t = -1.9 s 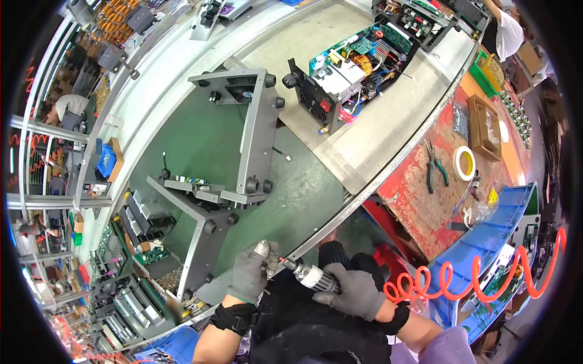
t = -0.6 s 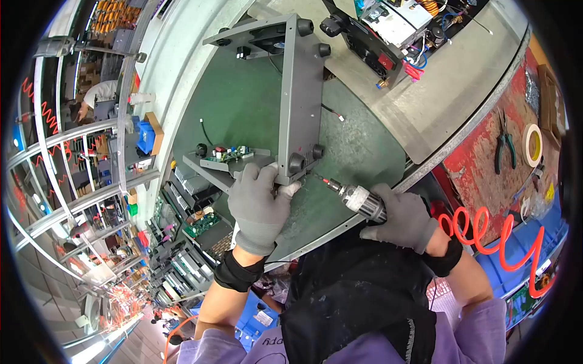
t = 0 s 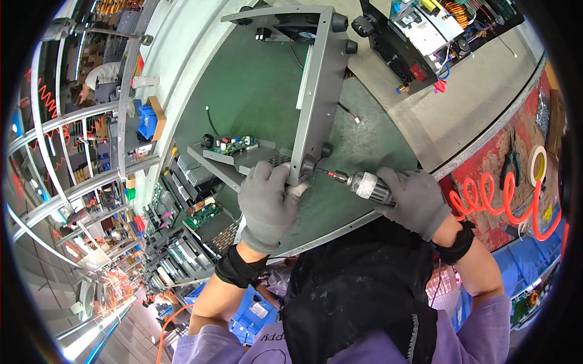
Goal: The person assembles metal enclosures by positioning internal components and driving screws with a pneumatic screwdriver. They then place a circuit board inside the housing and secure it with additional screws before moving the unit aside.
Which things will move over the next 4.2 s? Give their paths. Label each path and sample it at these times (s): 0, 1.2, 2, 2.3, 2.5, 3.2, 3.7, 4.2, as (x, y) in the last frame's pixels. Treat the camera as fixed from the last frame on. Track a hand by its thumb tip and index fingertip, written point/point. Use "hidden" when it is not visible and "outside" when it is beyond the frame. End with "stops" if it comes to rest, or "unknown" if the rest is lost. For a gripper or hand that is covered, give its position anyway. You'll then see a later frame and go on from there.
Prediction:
pneumatic screwdriver: (368, 187) (343, 244) (360, 215) (367, 209) (365, 208) (363, 202) (376, 228) (370, 237)
gray metal enclosure: (312, 96) (301, 119) (308, 107) (309, 105) (308, 105) (311, 103) (313, 108) (313, 108)
left hand: (310, 185)/(287, 169) (265, 200)/(276, 181) (271, 169)/(293, 196) (280, 170)/(297, 199) (281, 170)/(297, 197) (283, 170)/(302, 197) (308, 205)/(322, 200) (296, 192)/(318, 199)
right hand: (382, 206)/(385, 179) (343, 272)/(362, 240) (360, 258)/(378, 208) (373, 246)/(384, 201) (374, 243)/(383, 199) (378, 225)/(381, 193) (373, 262)/(392, 220) (368, 270)/(386, 230)

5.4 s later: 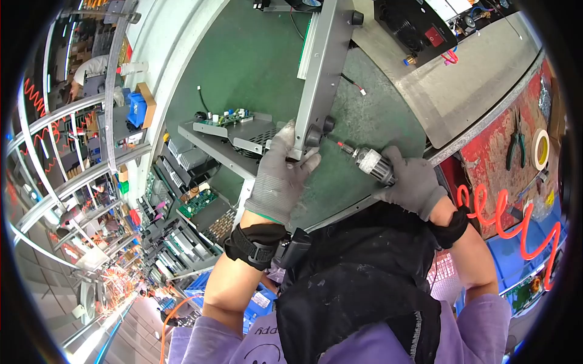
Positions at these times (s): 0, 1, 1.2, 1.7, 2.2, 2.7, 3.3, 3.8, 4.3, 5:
pneumatic screwdriver: (371, 163) (371, 162) (373, 161) (378, 156) (377, 156) (378, 149) (377, 147) (357, 195) (336, 197) (336, 225)
gray metal enclosure: (316, 77) (319, 77) (320, 75) (323, 73) (325, 71) (326, 71) (325, 62) (303, 40) stops
right hand: (379, 195)/(390, 157) (380, 192)/(389, 157) (382, 191)/(390, 156) (387, 187)/(396, 149) (382, 190)/(385, 151) (391, 168)/(393, 140) (390, 170)/(396, 143) (363, 210)/(364, 179) (342, 212)/(336, 185) (337, 244)/(340, 216)

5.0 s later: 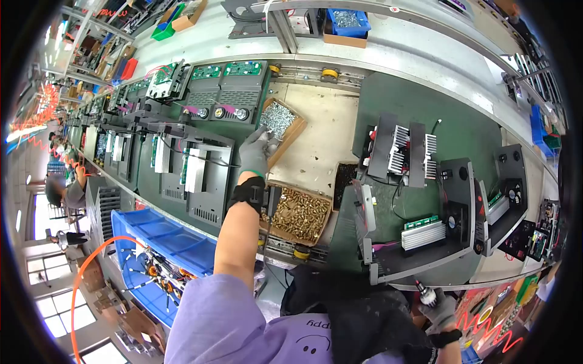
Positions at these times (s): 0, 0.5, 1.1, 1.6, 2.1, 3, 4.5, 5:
pneumatic screwdriver: (426, 295) (438, 301) (441, 289) (442, 290) (436, 293) (437, 287) (449, 303) (447, 300)
left hand: (265, 135)/(266, 128) (372, 191)/(383, 184) (453, 248)/(448, 250) (433, 241)/(435, 232) (440, 238)/(442, 245) (446, 251)/(442, 243) (461, 257)/(459, 264) (464, 256)/(459, 254)
right hand: (418, 307)/(433, 291) (416, 322)/(439, 291) (422, 307)/(447, 289) (424, 306)/(447, 290) (420, 309)/(443, 293) (424, 303)/(449, 287) (432, 317)/(454, 306) (431, 315)/(453, 303)

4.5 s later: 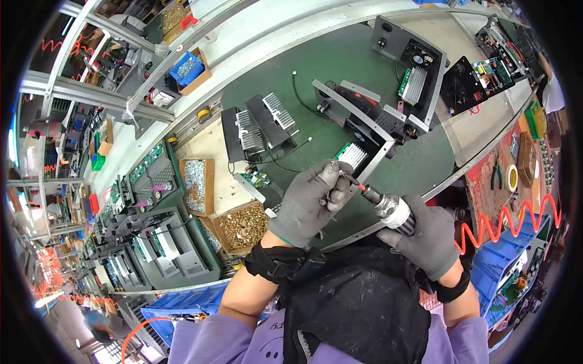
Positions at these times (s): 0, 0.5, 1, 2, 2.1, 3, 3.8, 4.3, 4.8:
pneumatic screwdriver: (393, 210) (384, 209) (389, 198) (431, 223) (433, 227) (403, 206) (402, 195) (402, 191) (385, 212)
circuit board with heat sinks: (241, 133) (241, 133) (241, 133) (323, 153) (321, 151) (334, 151) (330, 153) (342, 155) (342, 155)
left hand: (331, 162)/(349, 169) (327, 160)/(338, 160) (211, 121)/(212, 126) (301, 187)/(307, 182) (302, 186)/(308, 182) (316, 185)/(322, 181) (314, 186)/(320, 181) (344, 174)/(352, 163) (335, 160)/(333, 152)
right hand: (383, 237)/(404, 209) (376, 236)/(397, 207) (377, 227)/(396, 193) (419, 246)/(434, 219) (420, 249)/(435, 224) (405, 230)/(412, 209) (414, 208)/(414, 196) (407, 207)/(416, 189) (380, 236)/(398, 205)

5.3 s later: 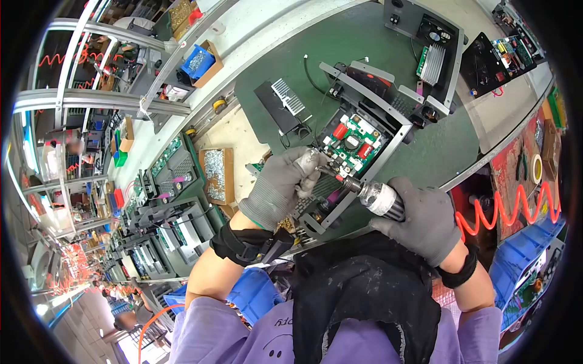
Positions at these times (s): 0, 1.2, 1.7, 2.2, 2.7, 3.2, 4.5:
pneumatic screwdriver: (380, 198) (494, 138) (498, 126) (495, 141) (482, 104) (480, 105) (480, 90)
circuit board with heat sinks: (281, 105) (279, 17) (426, 49) (421, 53) (418, 49) stops
left hand: (311, 151)/(323, 163) (289, 29)/(281, 10) (426, 56)/(431, 55) (427, 66)/(434, 66) stops
right hand: (378, 225)/(397, 194) (495, 155)/(500, 133) (507, 133)/(508, 119) (506, 146)/(506, 134) (491, 126)/(491, 105) (491, 127)/(489, 101) (492, 102)/(492, 93)

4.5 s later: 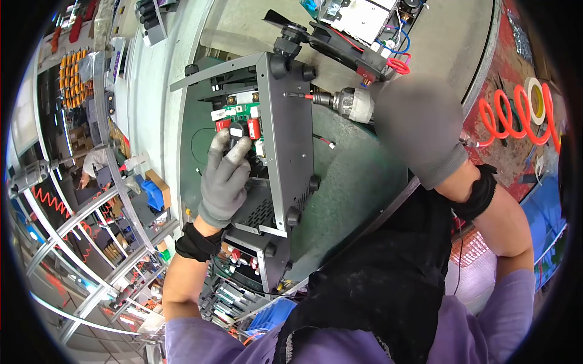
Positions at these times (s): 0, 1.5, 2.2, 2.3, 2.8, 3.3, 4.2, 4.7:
pneumatic screwdriver: (353, 104) hidden hidden hidden (381, 272) stops
gray metal enclosure: (273, 146) (249, 137) (222, 100) (227, 99) (243, 101) (270, 116) (269, 232) (249, 258)
gray metal enclosure: (262, 259) (249, 256) (181, 228) (193, 222) (189, 245) (210, 260) (237, 251) (243, 248)
circuit board with heat sinks: (242, 259) (263, 236) (191, 221) (203, 215) (196, 237) (221, 250) (242, 254) (246, 248)
circuit board with heat sinks: (238, 126) (237, 135) (231, 104) (236, 104) (250, 106) (272, 118) (266, 237) (244, 261)
left hand: (241, 165)/(244, 163) (251, 291)/(262, 279) (193, 258)/(187, 251) (200, 251)/(198, 245) (173, 267)/(176, 257) (229, 290)/(222, 291) (226, 263)/(212, 252) (231, 264)/(212, 254)
right hand: (389, 106)/(381, 90) (275, 180)/(297, 161) (251, 128)/(246, 124) (255, 134)/(252, 130) (161, 26)/outside (301, 86)/(310, 40) (291, 277)/(281, 262) (237, 259)/(235, 248)

